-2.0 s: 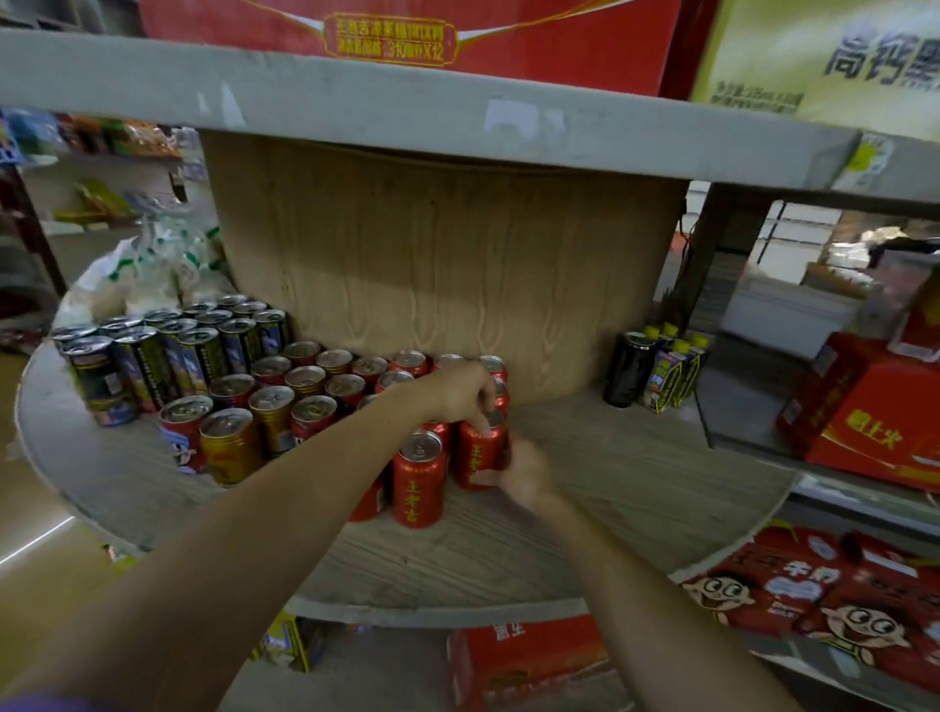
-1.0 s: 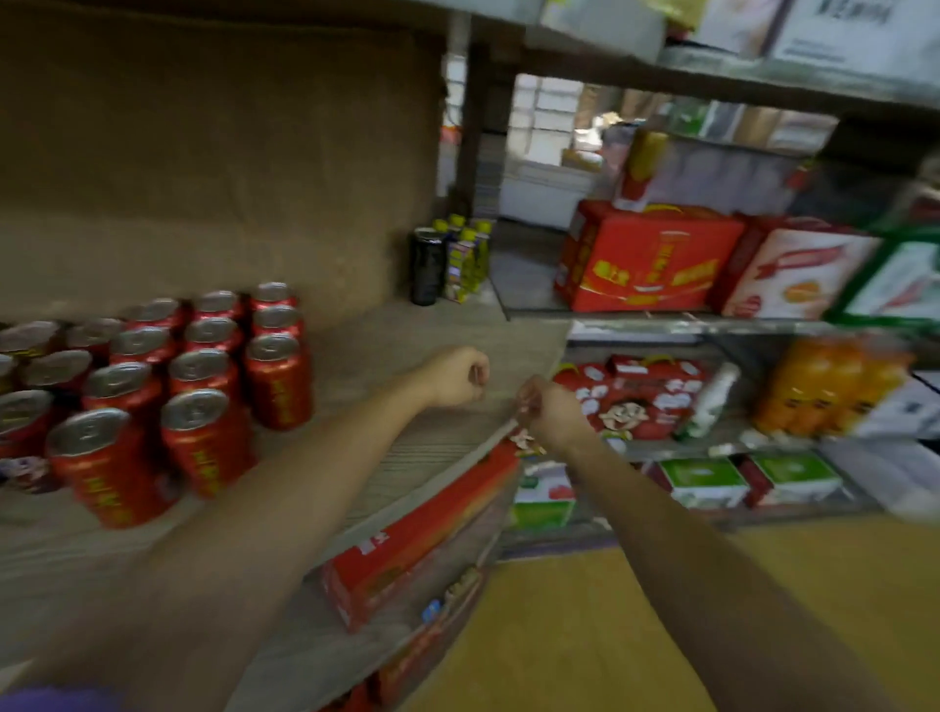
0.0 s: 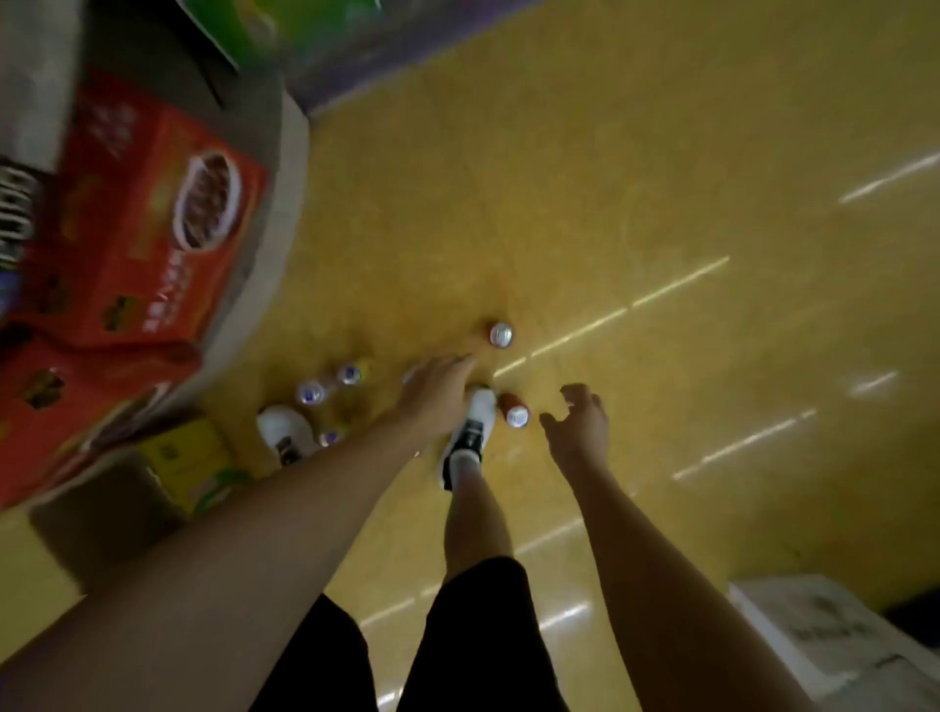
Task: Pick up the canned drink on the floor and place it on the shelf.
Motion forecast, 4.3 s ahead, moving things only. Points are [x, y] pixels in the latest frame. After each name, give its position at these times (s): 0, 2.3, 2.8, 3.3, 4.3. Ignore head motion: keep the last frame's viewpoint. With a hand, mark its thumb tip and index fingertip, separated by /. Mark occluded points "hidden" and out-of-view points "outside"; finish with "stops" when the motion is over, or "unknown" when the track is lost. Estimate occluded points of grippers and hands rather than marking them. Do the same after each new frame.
red drink can: [514, 411] [314, 336] outside hidden hidden
left hand: [464, 389]/[472, 355] [322, 372]/[305, 338] unknown
right hand: [542, 418]/[561, 395] [351, 366]/[351, 338] outside unknown

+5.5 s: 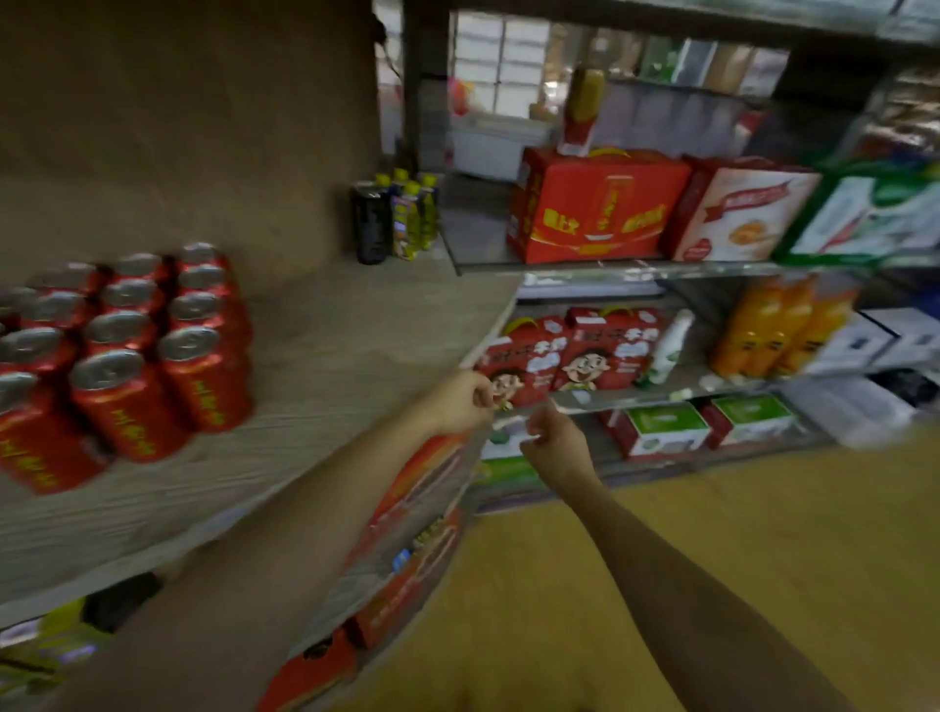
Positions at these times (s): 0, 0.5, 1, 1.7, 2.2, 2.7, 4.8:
red drink can: outside outside outside outside [588, 704] [548, 625] [275, 287]
left hand: [487, 417]/[484, 410] [575, 601]/[567, 579] [599, 705]/[589, 684] outside outside/[560, 709] [551, 658]/[540, 617] unknown
right hand: [527, 443]/[530, 434] [633, 635]/[634, 615] [627, 711]/[627, 692] outside/[596, 710] outside/[589, 694] [552, 648]/[549, 611] [273, 315]/[284, 291]

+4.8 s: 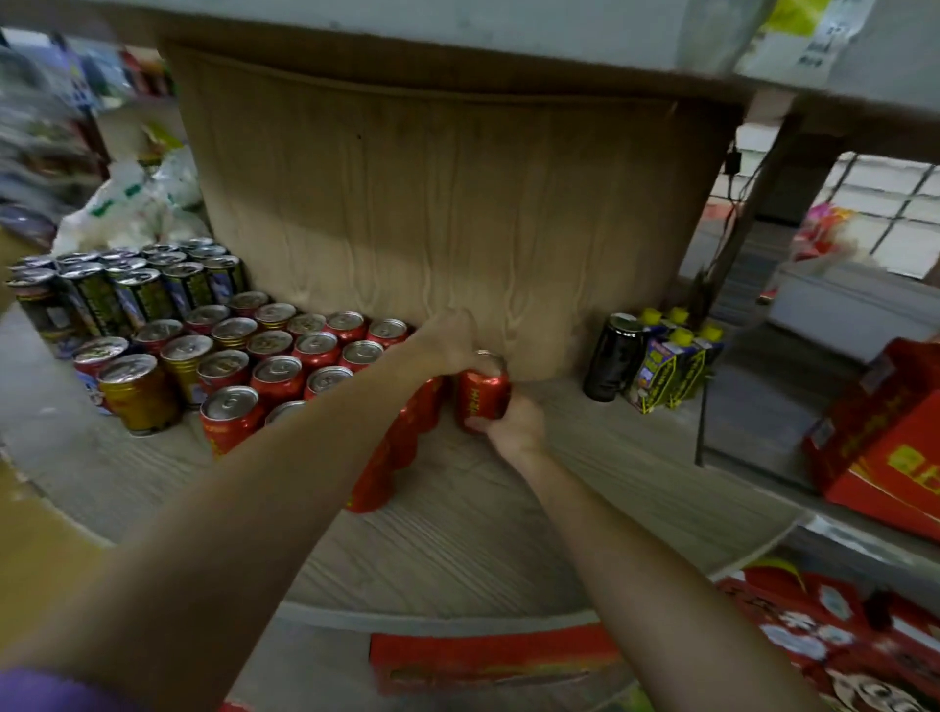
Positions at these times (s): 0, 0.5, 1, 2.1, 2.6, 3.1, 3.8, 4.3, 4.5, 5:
red drink can: [482, 393] [474, 367] [474, 369] hidden hidden hidden hidden hidden hidden hidden
right hand: [463, 421]/[489, 399] [463, 395]/[490, 360] [483, 405]/[488, 390] outside outside outside outside outside outside outside

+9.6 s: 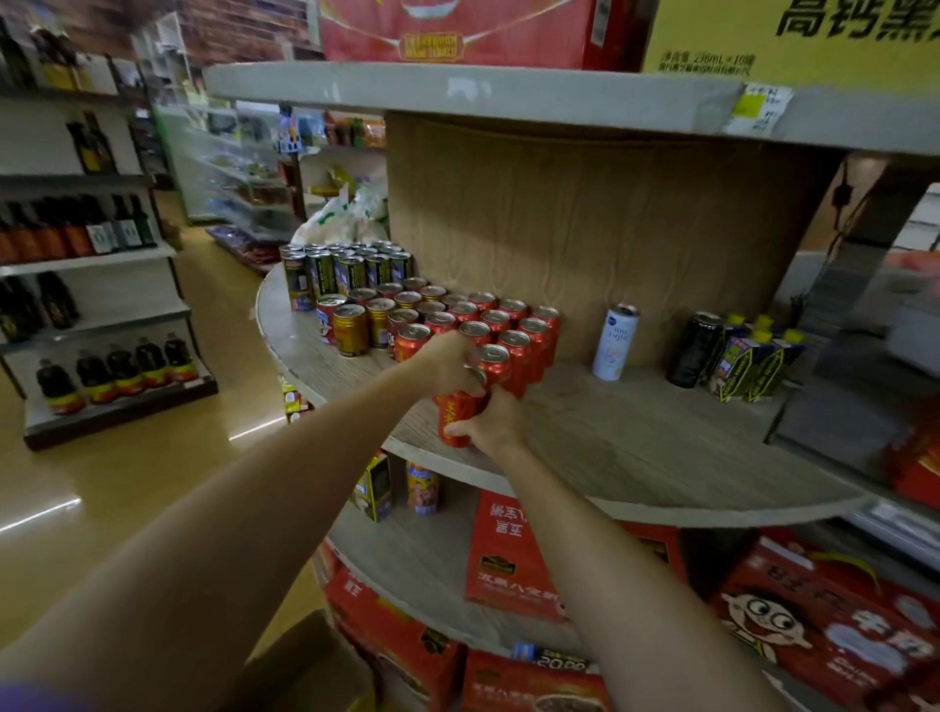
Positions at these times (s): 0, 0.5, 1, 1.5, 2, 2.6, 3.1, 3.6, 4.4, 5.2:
slim pale blue can: [615, 342] [615, 342] [615, 342] [615, 339] [585, 333] [584, 326] stops
right hand: [437, 432]/[471, 398] [454, 429]/[490, 385] [581, 384]/[585, 376] [605, 350]/[617, 352] [575, 344]/[587, 340] [625, 397]/[619, 394] [593, 584]/[584, 572] outside outside outside

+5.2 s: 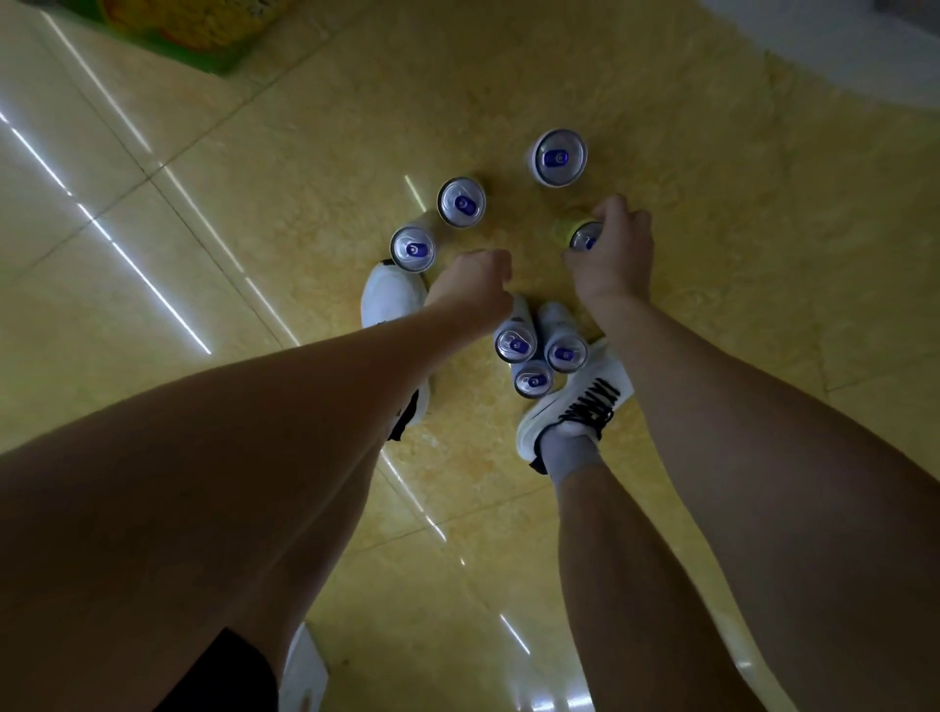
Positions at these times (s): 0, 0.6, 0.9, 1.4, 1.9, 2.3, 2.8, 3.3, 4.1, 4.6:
slim yellow can: [580, 233] [710, 297] hidden hidden hidden hidden hidden hidden hidden hidden
left hand: [486, 294]/[504, 282] [441, 333]/[510, 245] unknown
right hand: [566, 254]/[591, 218] [710, 372]/[789, 200] unknown

